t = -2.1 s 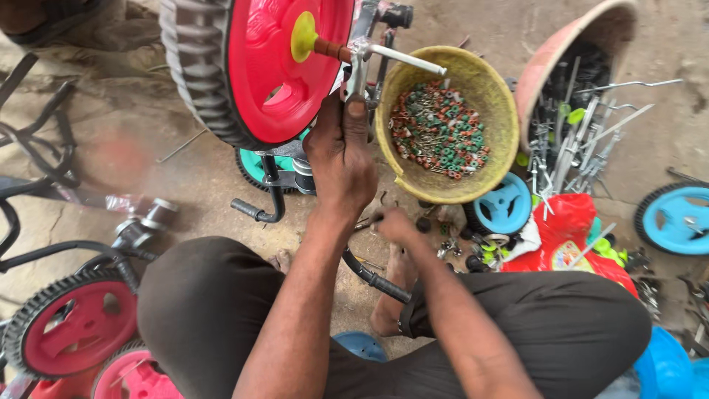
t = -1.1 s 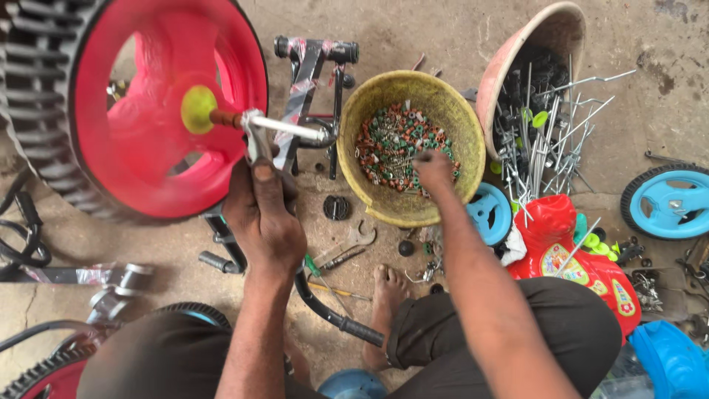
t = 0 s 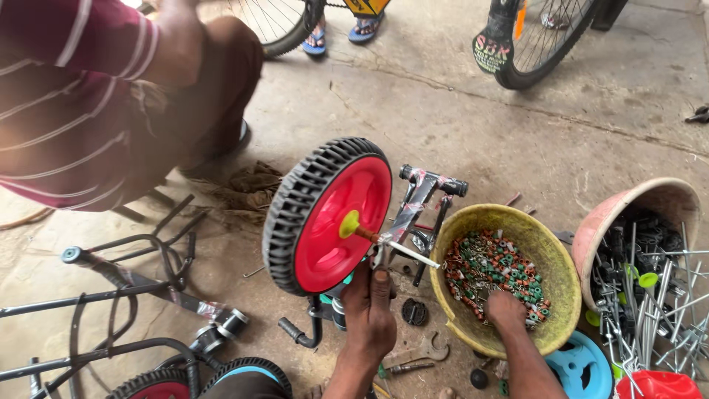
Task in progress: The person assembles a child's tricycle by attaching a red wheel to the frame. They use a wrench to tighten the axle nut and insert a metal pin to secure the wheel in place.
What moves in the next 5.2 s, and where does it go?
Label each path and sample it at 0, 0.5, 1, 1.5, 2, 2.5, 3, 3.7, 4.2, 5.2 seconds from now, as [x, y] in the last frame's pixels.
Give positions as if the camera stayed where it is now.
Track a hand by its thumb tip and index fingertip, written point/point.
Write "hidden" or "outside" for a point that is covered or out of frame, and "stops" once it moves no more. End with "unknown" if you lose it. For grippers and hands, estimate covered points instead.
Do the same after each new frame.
red wheel with black tyre and crank axle: [330, 219] [328, 211] [314, 216] [262, 237] [264, 230] [187, 217] [477, 345] [497, 330] [471, 296] [468, 285]
black tricycle frame: [410, 208] [416, 220] [413, 229] [370, 238] [379, 234] [437, 202] outside outside outside outside
small metal bolt: hidden hidden hidden hidden hidden [397, 241] [431, 303] outside [476, 395] [473, 385]
left hand: [382, 268]/[389, 261] [376, 260]/[390, 259] [363, 265]/[370, 264] [320, 260]/[328, 251] [308, 272]/[320, 264] [212, 324]/[249, 308] [386, 393]/[441, 391] [434, 393]/[466, 368] [426, 375]/[426, 326] [422, 367]/[421, 323]
right hand: [491, 295]/[493, 300] [472, 255]/[471, 242] [396, 254]/[399, 242] [405, 252]/[407, 251] [363, 249]/[360, 257] [417, 237]/[411, 234] outside outside [479, 388]/[487, 384] [479, 390]/[492, 393]

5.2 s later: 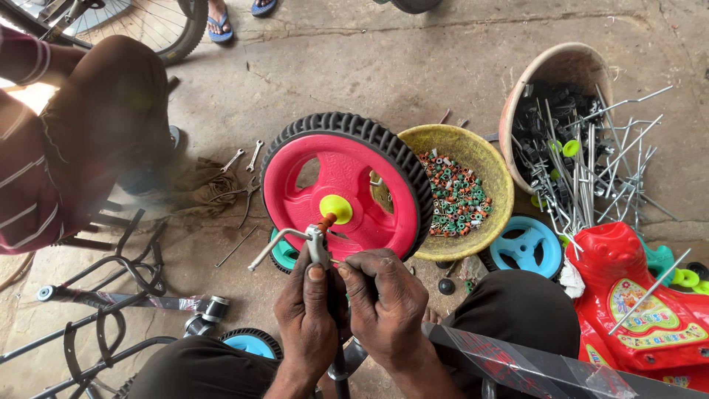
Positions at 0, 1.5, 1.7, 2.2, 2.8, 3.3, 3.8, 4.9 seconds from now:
red wheel with black tyre and crank axle: [346, 191] [346, 199] [348, 199] [350, 199] [239, 148] outside [234, 210] [336, 181]
black tricycle frame: [521, 368] [511, 389] [515, 395] [513, 397] outside [270, 150] [249, 320] [279, 229]
left hand: [316, 270]/[318, 237] [330, 281]/[332, 259] [323, 285]/[329, 266] [333, 286]/[341, 266] [249, 330]/[271, 305] [137, 282]/[89, 257] [287, 261]/[267, 246] [362, 242]/[342, 219]
right hand: [342, 265]/[352, 263] [352, 273]/[349, 259] [359, 263]/[357, 249] [358, 261]/[356, 257] [314, 263]/[299, 260] [129, 180]/[138, 197] [310, 225]/[296, 214] [387, 213]/[373, 204]

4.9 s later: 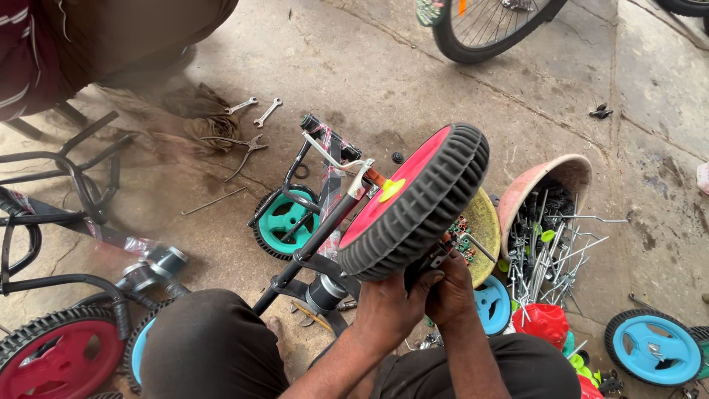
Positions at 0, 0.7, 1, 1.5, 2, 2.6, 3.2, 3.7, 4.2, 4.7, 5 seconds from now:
red wheel with black tyre and crank axle: [412, 202] [411, 204] [413, 206] [410, 202] [408, 209] [412, 218] [407, 215] [417, 215] [426, 217] stops
black tricycle frame: [330, 222] [333, 215] [338, 219] [345, 214] [336, 215] [336, 214] [332, 215] [335, 218] [338, 216] [339, 211] [337, 210]
left hand: [436, 276]/[422, 246] [426, 270]/[435, 248] [431, 253]/[438, 245] [433, 248]/[444, 243] [432, 248]/[445, 246] [437, 256]/[446, 263] [433, 250]/[448, 246] [438, 259]/[444, 272] [441, 265]/[441, 284] [455, 285]/[448, 257] [454, 283]/[444, 264]
right hand: [437, 247]/[427, 234] [451, 272]/[443, 251] [438, 280]/[437, 253] [434, 268]/[437, 251] [442, 274]/[445, 258] [445, 269]/[444, 259] [445, 277]/[446, 245] [453, 257]/[443, 243] [448, 269]/[443, 258] [446, 267]/[440, 249] [447, 264]/[435, 245]

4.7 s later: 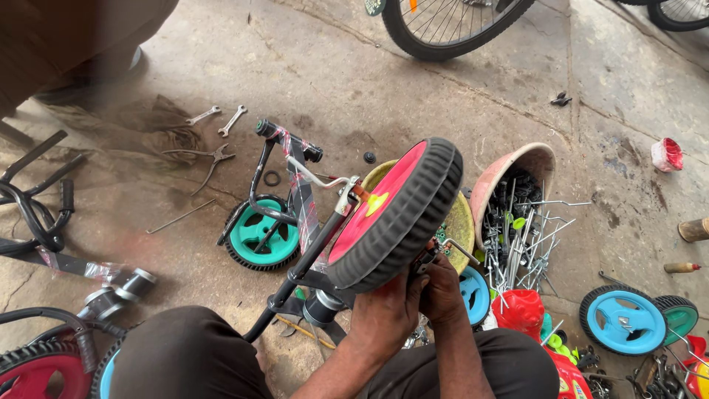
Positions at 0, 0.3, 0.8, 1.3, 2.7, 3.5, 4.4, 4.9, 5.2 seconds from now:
red wheel with black tyre and crank axle: [395, 215] [398, 215] [401, 216] [396, 209] [305, 191] [385, 231] [406, 219] [408, 223] [409, 226]
black tricycle frame: [308, 216] [305, 216] [306, 218] [307, 220] [284, 303] [298, 223] [299, 208] stops
left hand: [425, 281]/[417, 254] [424, 279]/[414, 261] [424, 281]/[415, 267] [435, 268]/[417, 237] [362, 258]/[353, 247] [420, 278]/[419, 265] [430, 273]/[429, 259] [436, 277]/[432, 258] [435, 278]/[432, 259]
right hand: [420, 263]/[413, 246] [420, 260]/[407, 243] [424, 259]/[412, 244] [430, 257]/[417, 241] [384, 242]/[366, 239] [432, 268]/[433, 238] [449, 255]/[448, 243] [522, 242]/[528, 227] [473, 227]/[460, 180]

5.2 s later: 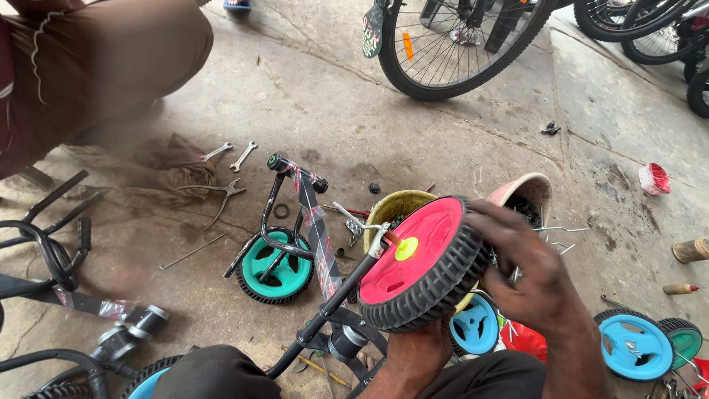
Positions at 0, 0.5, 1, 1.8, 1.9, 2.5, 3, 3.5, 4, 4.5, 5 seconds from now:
red wheel with black tyre and crank axle: [425, 264] [416, 264] [414, 264] [410, 262] [407, 259] [400, 254] [388, 252] [378, 248] [373, 245] [371, 248] [355, 252]
black tricycle frame: [321, 246] [323, 248] [329, 244] [322, 243] [321, 244] [326, 247] [317, 240] [320, 243] [320, 244] [319, 245] [308, 282]
left hand: [451, 313]/[447, 294] [444, 315]/[437, 308] [446, 313]/[442, 294] [439, 309]/[434, 296] [439, 306]/[434, 294] [439, 302]/[436, 279] [432, 302]/[424, 277] [413, 301]/[413, 274] [410, 297]/[410, 273] [411, 302]/[409, 281] [397, 310]/[396, 287]
right hand: [489, 266]/[477, 224] [441, 276]/[432, 262] [459, 288]/[448, 294] [464, 324]/[465, 309] [464, 324]/[465, 308] [486, 310]/[463, 308] [422, 280]/[409, 265] [424, 273]/[407, 259] [425, 274]/[417, 260] [418, 275]/[403, 270] [416, 274]/[396, 276]

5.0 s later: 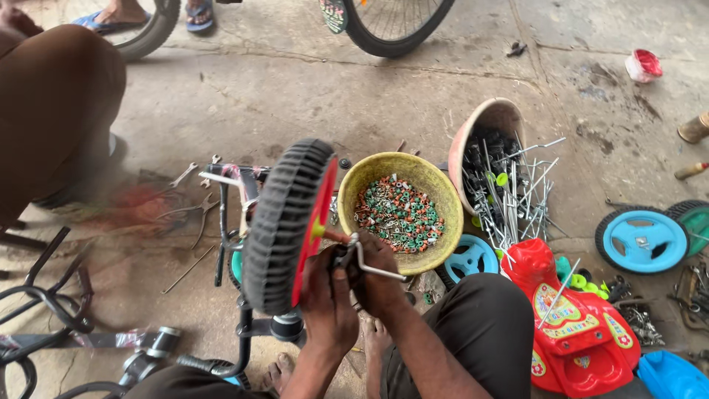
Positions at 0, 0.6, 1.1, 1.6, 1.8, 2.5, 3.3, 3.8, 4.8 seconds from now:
red wheel with black tyre and crank axle: [291, 227] [268, 235] [271, 231] [275, 231] [275, 231] [279, 226] [262, 225] [254, 221] [265, 222]
black tricycle frame: [253, 266] [254, 336] [260, 338] [255, 332] [245, 334] [236, 298] [238, 324] [229, 316] [227, 320]
left hand: [337, 268]/[336, 248] [327, 270]/[320, 244] [348, 295]/[317, 246] [340, 295]/[318, 249] [324, 279]/[315, 248] [325, 273]/[319, 249] [331, 255]/[330, 258] [329, 266]/[312, 247] [319, 273]/[291, 233]
right hand: [360, 232]/[344, 239] [348, 250]/[337, 247] [321, 274]/[322, 260] [328, 267]/[320, 242] [327, 266]/[321, 240] [328, 261]/[318, 228] [312, 253]/[321, 232] [311, 232]/[303, 216] [354, 229]/[339, 216]

